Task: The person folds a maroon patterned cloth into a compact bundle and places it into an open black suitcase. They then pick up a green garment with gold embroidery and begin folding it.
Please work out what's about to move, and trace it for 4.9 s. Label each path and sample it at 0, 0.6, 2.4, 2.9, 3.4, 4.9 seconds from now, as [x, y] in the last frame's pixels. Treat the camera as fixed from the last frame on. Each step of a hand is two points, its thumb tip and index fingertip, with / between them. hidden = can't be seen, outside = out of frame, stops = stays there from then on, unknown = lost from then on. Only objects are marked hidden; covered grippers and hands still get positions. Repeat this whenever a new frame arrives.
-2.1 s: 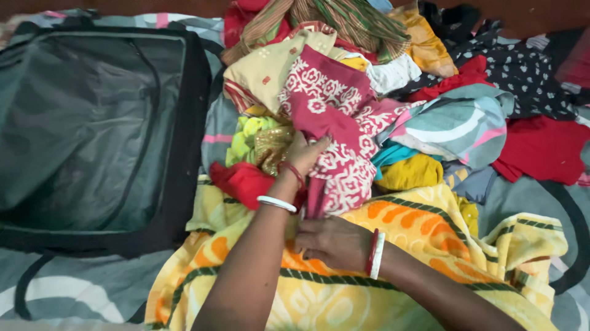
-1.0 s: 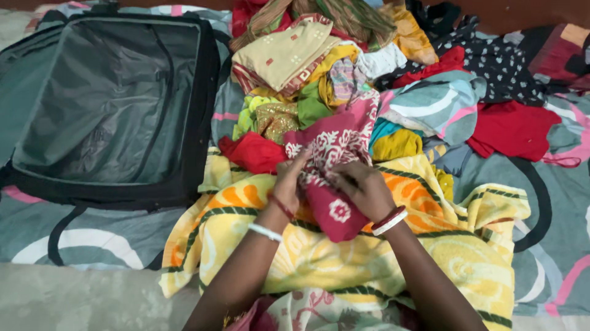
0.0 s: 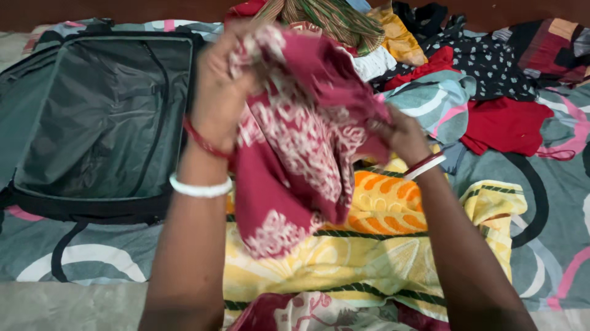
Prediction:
maroon cloth with white floral pattern: [300, 133] [290, 151] [357, 87] [331, 118] [306, 97] [320, 151]
left hand: [264, 74]/[264, 33] [361, 162]/[342, 135] [297, 59]/[295, 33] [363, 28]/[357, 19] outside [288, 109]/[281, 94]
right hand: [371, 126]/[373, 107] [351, 136]/[351, 132] outside [393, 37]/outside [415, 54]/[414, 54] [336, 119]/[321, 121]

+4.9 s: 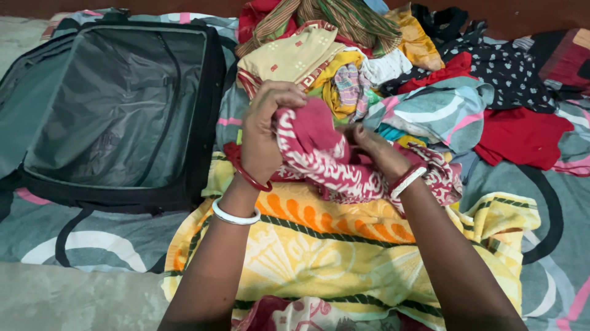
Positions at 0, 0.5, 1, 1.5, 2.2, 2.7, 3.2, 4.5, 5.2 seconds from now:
maroon cloth with white floral pattern: [336, 161] [338, 154] [351, 168] [357, 173] [348, 169] [340, 174] [365, 153] [349, 116] [363, 154]
left hand: [309, 117]/[303, 103] [268, 122]/[261, 100] [329, 163]/[335, 136] [333, 147]/[331, 132] [325, 151]/[326, 140] [320, 148]/[315, 130] [301, 131]/[299, 126] [213, 3]/[208, 14] [384, 85]/[383, 42]
right hand: [354, 129]/[338, 130] [371, 129]/[370, 120] [366, 136]/[366, 131] [365, 153]/[345, 125] [381, 128]/[374, 120] [356, 155]/[358, 129] [412, 126]/[420, 104] [460, 97]/[463, 89] [376, 104]/[379, 76]

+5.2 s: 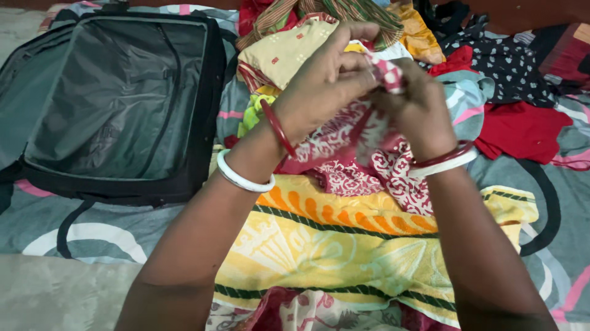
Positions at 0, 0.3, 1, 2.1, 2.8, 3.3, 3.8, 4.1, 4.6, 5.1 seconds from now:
maroon cloth with white floral pattern: [360, 147] [372, 138] [325, 118] [367, 83] [373, 139] [353, 106] [336, 100] [353, 114] [360, 139] [360, 142]
left hand: [380, 75]/[379, 32] [375, 129]/[345, 68] [250, 12]/[267, 15] outside [387, 93]/[393, 14] [337, 11]/[335, 13] outside/[319, 4] [342, 58]/[352, 43] [340, 100]/[350, 88] [345, 114]/[356, 106]
right hand: [373, 96]/[376, 68] [388, 77]/[387, 48] [399, 129]/[400, 121] [343, 127]/[321, 110] [397, 59]/[394, 48] [364, 126]/[399, 103] [329, 171]/[335, 154] [369, 91]/[374, 69] [408, 93]/[397, 88] [399, 111]/[394, 97]

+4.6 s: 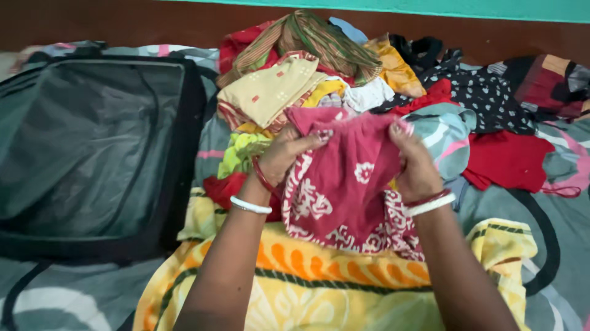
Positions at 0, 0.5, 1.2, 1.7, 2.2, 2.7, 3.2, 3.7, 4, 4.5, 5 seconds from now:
maroon cloth with white floral pattern: [346, 179] [346, 180] [356, 205] [346, 186] [338, 186] [360, 179] [355, 194] [353, 191] [351, 188] [346, 192] [348, 183]
left hand: [323, 140]/[334, 126] [329, 153]/[340, 143] [298, 174]/[336, 170] [291, 148]/[316, 149] [294, 141]/[315, 140] [331, 175]/[336, 154] [307, 157]/[308, 150] [305, 155]/[319, 153] [278, 156]/[312, 150] [306, 164]/[308, 129] [313, 160]/[310, 138]
right hand: [392, 132]/[381, 126] [384, 149]/[378, 133] [396, 178]/[394, 179] [383, 160]/[383, 140] [359, 197]/[354, 172] [382, 161]/[380, 151] [382, 169]/[379, 155] [408, 158]/[396, 157] [434, 160]/[389, 148] [368, 188]/[367, 152] [386, 177]/[407, 155]

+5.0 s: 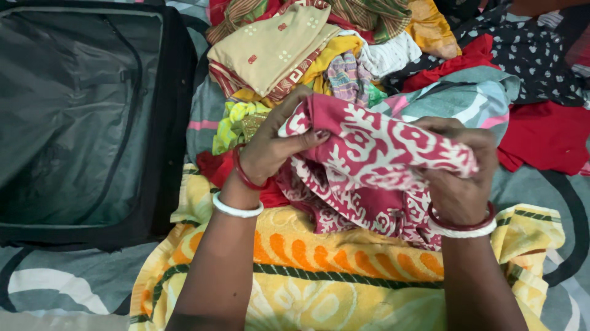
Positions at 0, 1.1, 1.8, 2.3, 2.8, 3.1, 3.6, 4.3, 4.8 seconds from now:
maroon cloth with white floral pattern: [369, 170] [375, 130] [370, 168] [363, 167] [359, 174] [358, 182] [357, 182] [356, 175] [356, 171]
left hand: [327, 140]/[324, 112] [263, 75]/[250, 42] [345, 127]/[336, 93] [332, 144]/[336, 98] [326, 148]/[329, 111] [311, 167]/[333, 124] [264, 149]/[322, 129] [329, 129]/[313, 90] [321, 133]/[298, 67]
right hand: [417, 164]/[449, 139] [469, 85]/[521, 38] [444, 144]/[462, 114] [425, 161]/[431, 115] [435, 149]/[456, 131] [445, 154]/[455, 153] [437, 158]/[436, 153] [456, 130]/[418, 111] [408, 160]/[415, 128]

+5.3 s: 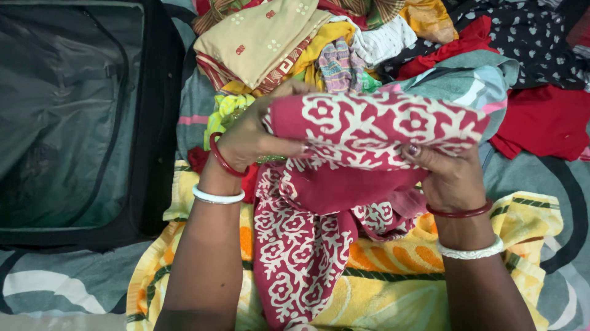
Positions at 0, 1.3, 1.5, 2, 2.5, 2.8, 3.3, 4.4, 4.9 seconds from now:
maroon cloth with white floral pattern: [352, 165] [347, 174] [347, 179] [345, 179] [338, 175] [342, 171] [341, 166] [339, 163] [359, 143]
left hand: [300, 154]/[311, 112] [290, 152]/[309, 114] [270, 159]/[306, 133] [271, 154]/[300, 108] [287, 123]/[300, 108] [289, 127]/[301, 107] [279, 104]/[305, 90] [307, 143]/[306, 98] [308, 122]/[305, 63]
right hand: [414, 151]/[422, 120] [440, 151]/[445, 139] [434, 151]/[434, 141] [460, 142]/[428, 126] [402, 169]/[405, 105] [410, 156]/[424, 114] [410, 132]/[433, 104] [396, 146]/[410, 121] [451, 121]/[514, 80]

